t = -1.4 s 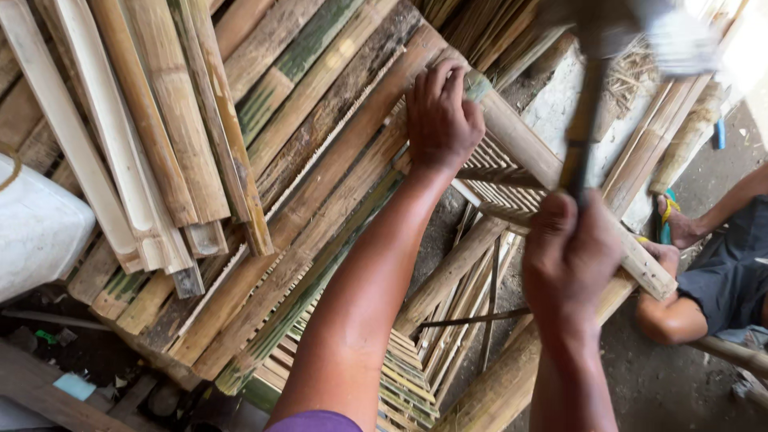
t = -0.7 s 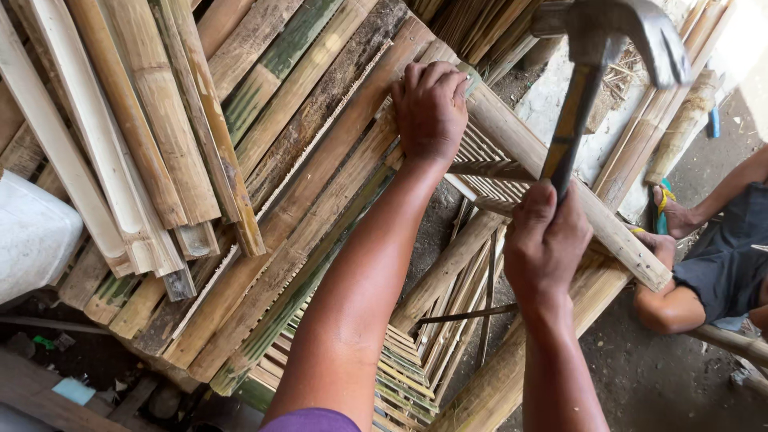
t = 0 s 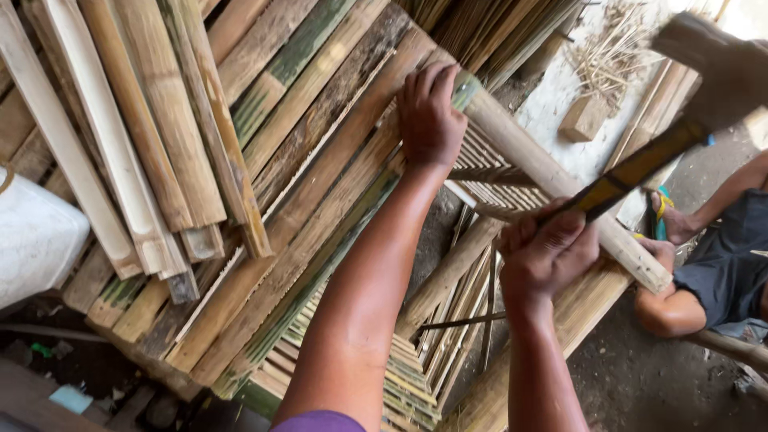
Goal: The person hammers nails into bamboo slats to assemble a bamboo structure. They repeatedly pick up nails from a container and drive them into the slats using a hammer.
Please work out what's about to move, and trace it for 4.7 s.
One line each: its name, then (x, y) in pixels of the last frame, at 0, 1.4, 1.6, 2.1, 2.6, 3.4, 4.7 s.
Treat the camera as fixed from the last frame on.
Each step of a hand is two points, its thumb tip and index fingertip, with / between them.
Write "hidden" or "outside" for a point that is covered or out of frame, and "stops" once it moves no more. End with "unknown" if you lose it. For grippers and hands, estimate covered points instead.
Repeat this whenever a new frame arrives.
claw hammer with yellow and black handle: (642, 166) (145, 316) (174, 335) (323, 386) outside outside (281, 332)
long split bamboo slat, greenish outside and pale inside: (106, 126) (106, 126) (106, 126) (106, 126) (106, 126) (106, 126) (92, 165)
small metal nail: hidden hidden hidden (217, 381) (256, 357) hidden hidden
left hand: (441, 97)/(450, 68) (29, 198)/(44, 203) (13, 189)/(3, 188) (213, 371)/(205, 363) (253, 360)/(248, 357) (257, 372)/(234, 367) (215, 276)/(219, 284)
right hand: (549, 190)/(517, 193) (174, 386)/(187, 375) (201, 405)/(210, 395) outside/(346, 420) outside outside (245, 376)/(260, 347)

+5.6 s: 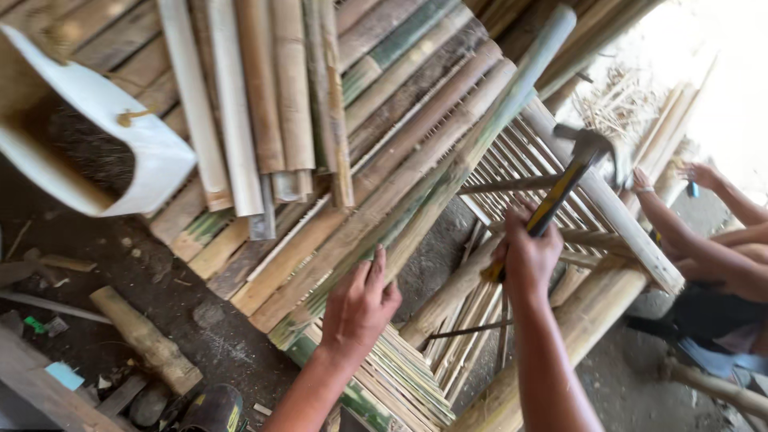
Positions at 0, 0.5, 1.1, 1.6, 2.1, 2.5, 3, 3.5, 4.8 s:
claw hammer with yellow and black handle: (552, 202) (567, 87) (565, 95) (578, 96) (252, 232) (263, 237) (498, 195) (579, 171) (548, 187)
long split bamboo slat, greenish outside and pale inside: (462, 162) (450, 195) (439, 212) stops
small metal nail: hidden hidden hidden hidden hidden (114, 134) (343, 147) (525, 105) hidden
left hand: (388, 281)/(379, 246) (348, 315)/(332, 296) (335, 346)/(314, 323) (309, 351)/(280, 333) (132, 137)/(139, 143) (120, 134)/(115, 139) (353, 152)/(346, 136) (525, 109)/(527, 105) (491, 156)/(499, 132)
right hand: (509, 214)/(516, 202) (531, 113)/(551, 97) (532, 112)/(545, 101) (544, 112)/(562, 102) (266, 287)/(264, 245) (279, 296)/(276, 242) (489, 261)/(501, 218) (572, 205)/(549, 216) (540, 211)/(525, 225)

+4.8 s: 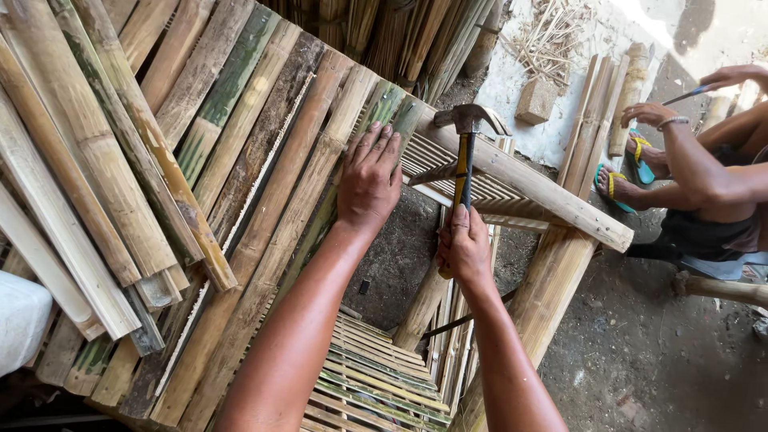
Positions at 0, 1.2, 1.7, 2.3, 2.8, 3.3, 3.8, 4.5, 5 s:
claw hammer with yellow and black handle: (463, 178) (449, 154) (244, 336) (189, 344) (446, 158) (461, 153) (572, 168) (427, 190) (143, 359)
small metal nail: hidden hidden hidden hidden (378, 137) (411, 107) hidden hidden hidden
left hand: (398, 160)/(396, 134) (408, 150)/(405, 123) outside outside (383, 130)/(381, 118) (406, 115)/(407, 107) (396, 121)/(397, 102) (290, 192)/(285, 169) (24, 273)/(40, 274)
right hand: (461, 206)/(452, 224) (447, 196)/(441, 204) (258, 386)/(264, 399) (206, 399)/(221, 409) (451, 196)/(452, 217) (466, 205)/(462, 227) (508, 181)/(496, 190) (432, 259)/(422, 273) (160, 421)/(186, 423)

